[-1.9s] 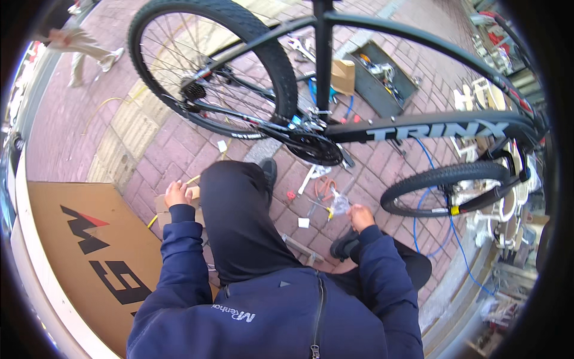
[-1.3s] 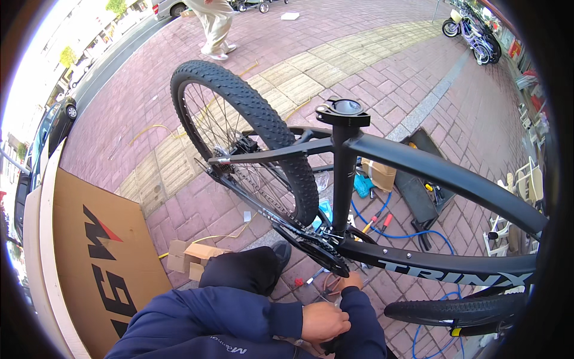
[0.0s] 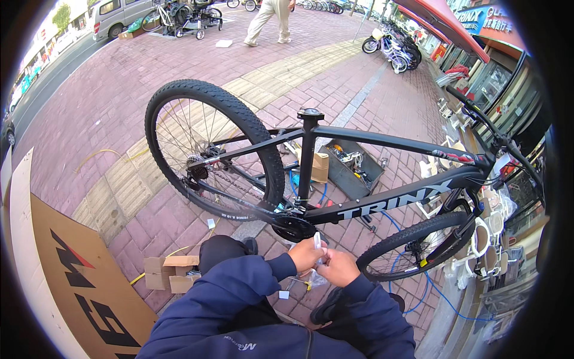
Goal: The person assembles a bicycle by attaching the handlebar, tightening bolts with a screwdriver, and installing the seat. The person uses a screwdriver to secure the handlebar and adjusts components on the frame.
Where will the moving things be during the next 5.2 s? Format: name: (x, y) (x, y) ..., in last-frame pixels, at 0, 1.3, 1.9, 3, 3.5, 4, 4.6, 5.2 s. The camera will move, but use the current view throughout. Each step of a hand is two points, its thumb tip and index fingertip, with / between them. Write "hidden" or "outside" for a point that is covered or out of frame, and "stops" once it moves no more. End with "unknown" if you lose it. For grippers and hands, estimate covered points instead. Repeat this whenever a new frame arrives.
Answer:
black TRINX mountain bike: (306, 171) (312, 191) (347, 218) (379, 221) (366, 210) (363, 205) (367, 199) (367, 199)
white spoke reflector: (317, 244) (301, 173) (342, 207) (322, 218) (306, 207) (285, 206) (303, 219) (313, 218)
left hand: (324, 248)/(322, 246) (316, 175)/(316, 178) (352, 213)/(352, 197) (333, 224)/(335, 223) (320, 213)/(318, 210) (293, 218)/(291, 204) (308, 224)/(309, 217) (311, 220)/(315, 218)

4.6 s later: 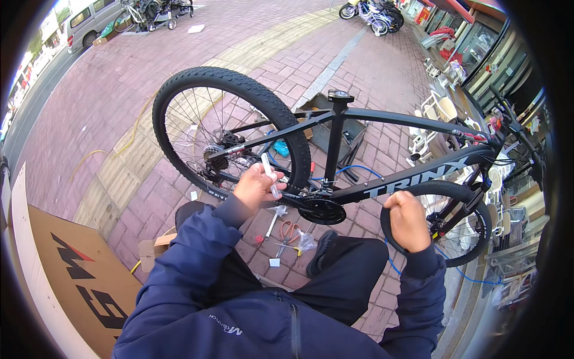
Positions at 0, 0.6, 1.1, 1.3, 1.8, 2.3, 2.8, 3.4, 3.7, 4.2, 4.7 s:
white spoke reflector: (268, 172) (280, 171) (286, 174) (287, 176) (288, 176) (248, 117) (243, 115) (234, 111) (234, 110) (234, 108) (233, 105)
left hand: (273, 176)/(275, 170) (277, 173)/(283, 171) (279, 176)/(288, 171) (279, 178)/(288, 173) (281, 181)/(288, 179) (214, 118)/(217, 115) (231, 109)/(235, 112) (226, 106)/(232, 111) (227, 105)/(234, 109) stops
right hand: (397, 206)/(391, 203) (286, 188)/(285, 192) (288, 192)/(290, 193) (288, 194)/(290, 194) (291, 193)/(293, 192) (264, 120)/(269, 122) (253, 111)/(257, 113) (250, 113)/(254, 115) (249, 111)/(252, 112) (252, 112)/(255, 112) (246, 121)/(242, 115)

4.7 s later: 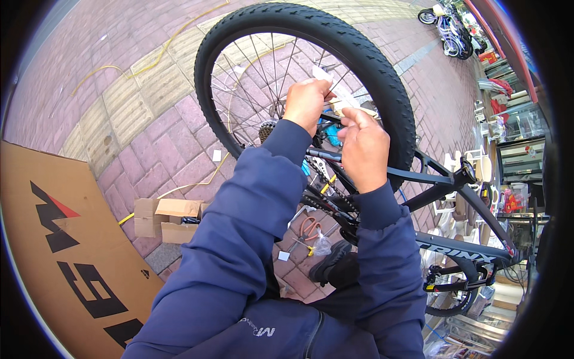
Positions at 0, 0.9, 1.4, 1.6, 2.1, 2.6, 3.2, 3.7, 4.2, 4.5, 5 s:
white spoke reflector: (335, 89) (330, 85) stops
left hand: (326, 82)/(331, 86) (325, 84)/(332, 84) (322, 78)/(332, 90) (319, 76)/(332, 86) (319, 74)/(332, 85) (319, 72)/(329, 83) (318, 70)/(329, 88) (317, 71)/(330, 86) (314, 73)/(332, 89) stops
right hand: (351, 124)/(347, 113) (337, 107)/(339, 103) (332, 94)/(334, 96) (331, 95)/(333, 98) (330, 97)/(331, 97) (330, 97)/(331, 97) (333, 94)/(346, 89) (334, 94)/(345, 94) (336, 94)/(343, 97) (336, 93)/(343, 91) (332, 93)/(341, 95)

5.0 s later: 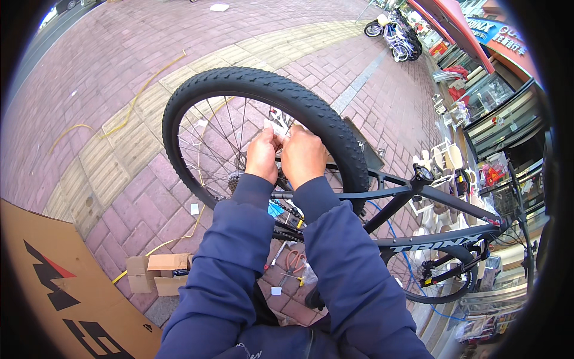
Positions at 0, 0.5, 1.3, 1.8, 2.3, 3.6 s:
left hand: (266, 123)/(283, 131) (267, 124)/(283, 134) (278, 133)/(285, 135) stops
right hand: (286, 138)/(294, 138) (286, 136)/(294, 137) (304, 154)/(309, 147) (306, 146)/(307, 143) (304, 156)/(306, 151) (288, 212)/(290, 209)

